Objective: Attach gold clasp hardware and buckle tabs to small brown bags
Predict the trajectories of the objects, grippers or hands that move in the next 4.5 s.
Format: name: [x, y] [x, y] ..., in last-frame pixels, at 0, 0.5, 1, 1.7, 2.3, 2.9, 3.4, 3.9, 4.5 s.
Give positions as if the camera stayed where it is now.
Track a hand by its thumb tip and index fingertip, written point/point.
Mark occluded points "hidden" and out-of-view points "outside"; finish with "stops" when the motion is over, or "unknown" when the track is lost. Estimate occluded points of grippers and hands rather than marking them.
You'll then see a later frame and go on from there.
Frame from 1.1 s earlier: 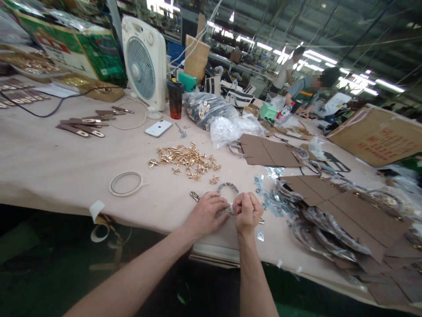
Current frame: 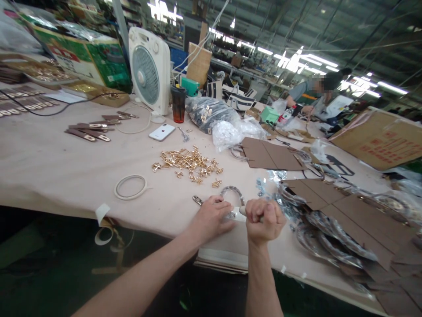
hand tool with white wrapped handle: [252, 214] [246, 219] [238, 213] [237, 210] [239, 214] [246, 213] [255, 217] [234, 219] [218, 222]
left hand: [236, 224]/[236, 213] [235, 227]/[235, 214] [232, 226]/[234, 217] [235, 226]/[236, 216] [234, 223]/[236, 214] [235, 223]/[234, 213] [233, 231]/[233, 202] [222, 232]/[223, 202] [214, 223]/[219, 206]
right hand: [261, 201]/[254, 215] [257, 205]/[252, 219] [242, 199]/[237, 213] [240, 190]/[238, 205] [244, 198]/[240, 212] [252, 203]/[248, 218] [276, 206]/[268, 217] [249, 205]/[241, 218] [226, 213]/[219, 225]

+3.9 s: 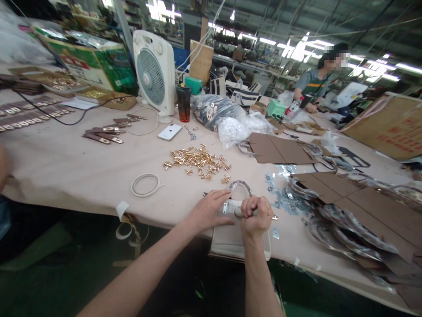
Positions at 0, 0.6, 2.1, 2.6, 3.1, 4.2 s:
hand tool with white wrapped handle: [247, 212] [232, 215] [240, 215] [232, 211] [231, 201] [233, 200]
left hand: [234, 225]/[234, 197] [226, 217]/[230, 201] [224, 207]/[229, 201] [222, 205]/[227, 199] [220, 208]/[228, 205] [227, 216]/[228, 205]
right hand: [262, 198]/[254, 211] [239, 206]/[232, 218] [252, 206]/[244, 216] [240, 202]/[234, 213] [235, 188]/[228, 199] [239, 185]/[235, 198]

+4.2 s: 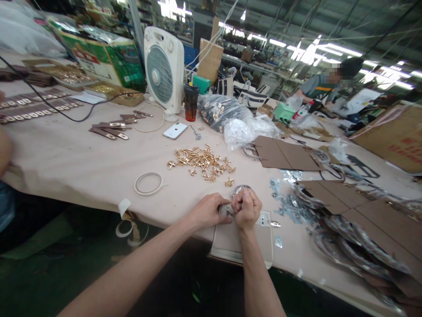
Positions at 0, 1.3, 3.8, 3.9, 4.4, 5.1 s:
hand tool with white wrapped handle: [239, 206] hidden [303, 228] stops
long strip of white tape: hidden hidden [148, 250] [175, 257] [289, 285] [277, 279]
left hand: [230, 222]/[232, 210] [232, 219]/[236, 203] [157, 222]/[151, 216] [184, 234]/[180, 233] [285, 286]/[279, 291] [281, 280]/[280, 280]

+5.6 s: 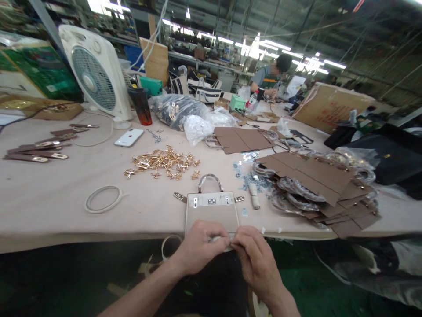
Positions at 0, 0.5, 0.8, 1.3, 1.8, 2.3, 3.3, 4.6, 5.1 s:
long strip of white tape: [223, 240] [214, 224] [214, 222] [214, 221] [216, 218] [210, 219] [212, 222] [209, 234] [210, 231]
left hand: [228, 241]/[230, 250] [217, 218]/[219, 225] [217, 218]/[221, 222] [216, 216]/[220, 221] [219, 223]/[223, 213] [214, 224]/[216, 202] [212, 221]/[211, 230] [214, 230]/[217, 234] [213, 228]/[214, 233]
right hand: [238, 242]/[233, 245] [247, 215]/[245, 214] [229, 196]/[229, 200] [225, 201]/[224, 196] [224, 193]/[223, 194] [218, 224]/[212, 217] [217, 222]/[216, 223] [217, 199]/[215, 201] [210, 198]/[208, 201]

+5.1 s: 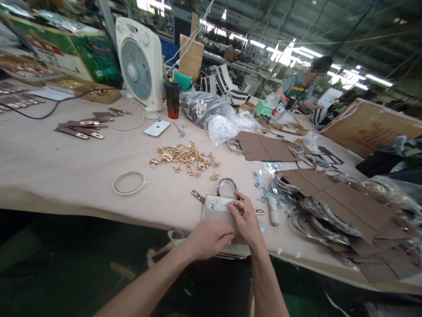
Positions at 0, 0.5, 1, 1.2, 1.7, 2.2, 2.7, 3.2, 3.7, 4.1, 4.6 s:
long strip of white tape: [228, 240] [229, 240] [231, 237] [231, 229] [227, 225] [225, 234] [177, 250] [234, 242] [230, 247] [229, 250] [210, 244]
left hand: [231, 237]/[232, 243] [233, 238]/[235, 243] [235, 234]/[241, 237] [234, 229]/[241, 226] [234, 232]/[240, 218] [222, 242]/[224, 227] [157, 257]/[164, 243] [237, 249]/[238, 240] [230, 245]/[225, 256] [226, 249]/[224, 259] [214, 235]/[213, 249]
right hand: [231, 205]/[229, 207] [230, 204]/[231, 195] [234, 199]/[229, 199] [237, 200]/[232, 196] [237, 226]/[239, 215] [247, 224]/[246, 220] [247, 232]/[246, 228] [243, 240]/[241, 233] [243, 250]/[242, 235] [234, 252]/[232, 253] [233, 260]/[228, 268]

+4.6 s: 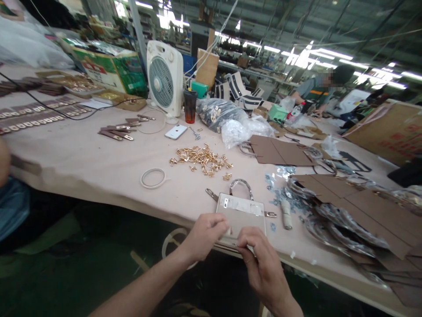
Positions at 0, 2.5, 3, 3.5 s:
right hand: [245, 247]/[241, 252] [221, 246]/[214, 244] [230, 222]/[244, 203] [232, 227]/[252, 208]

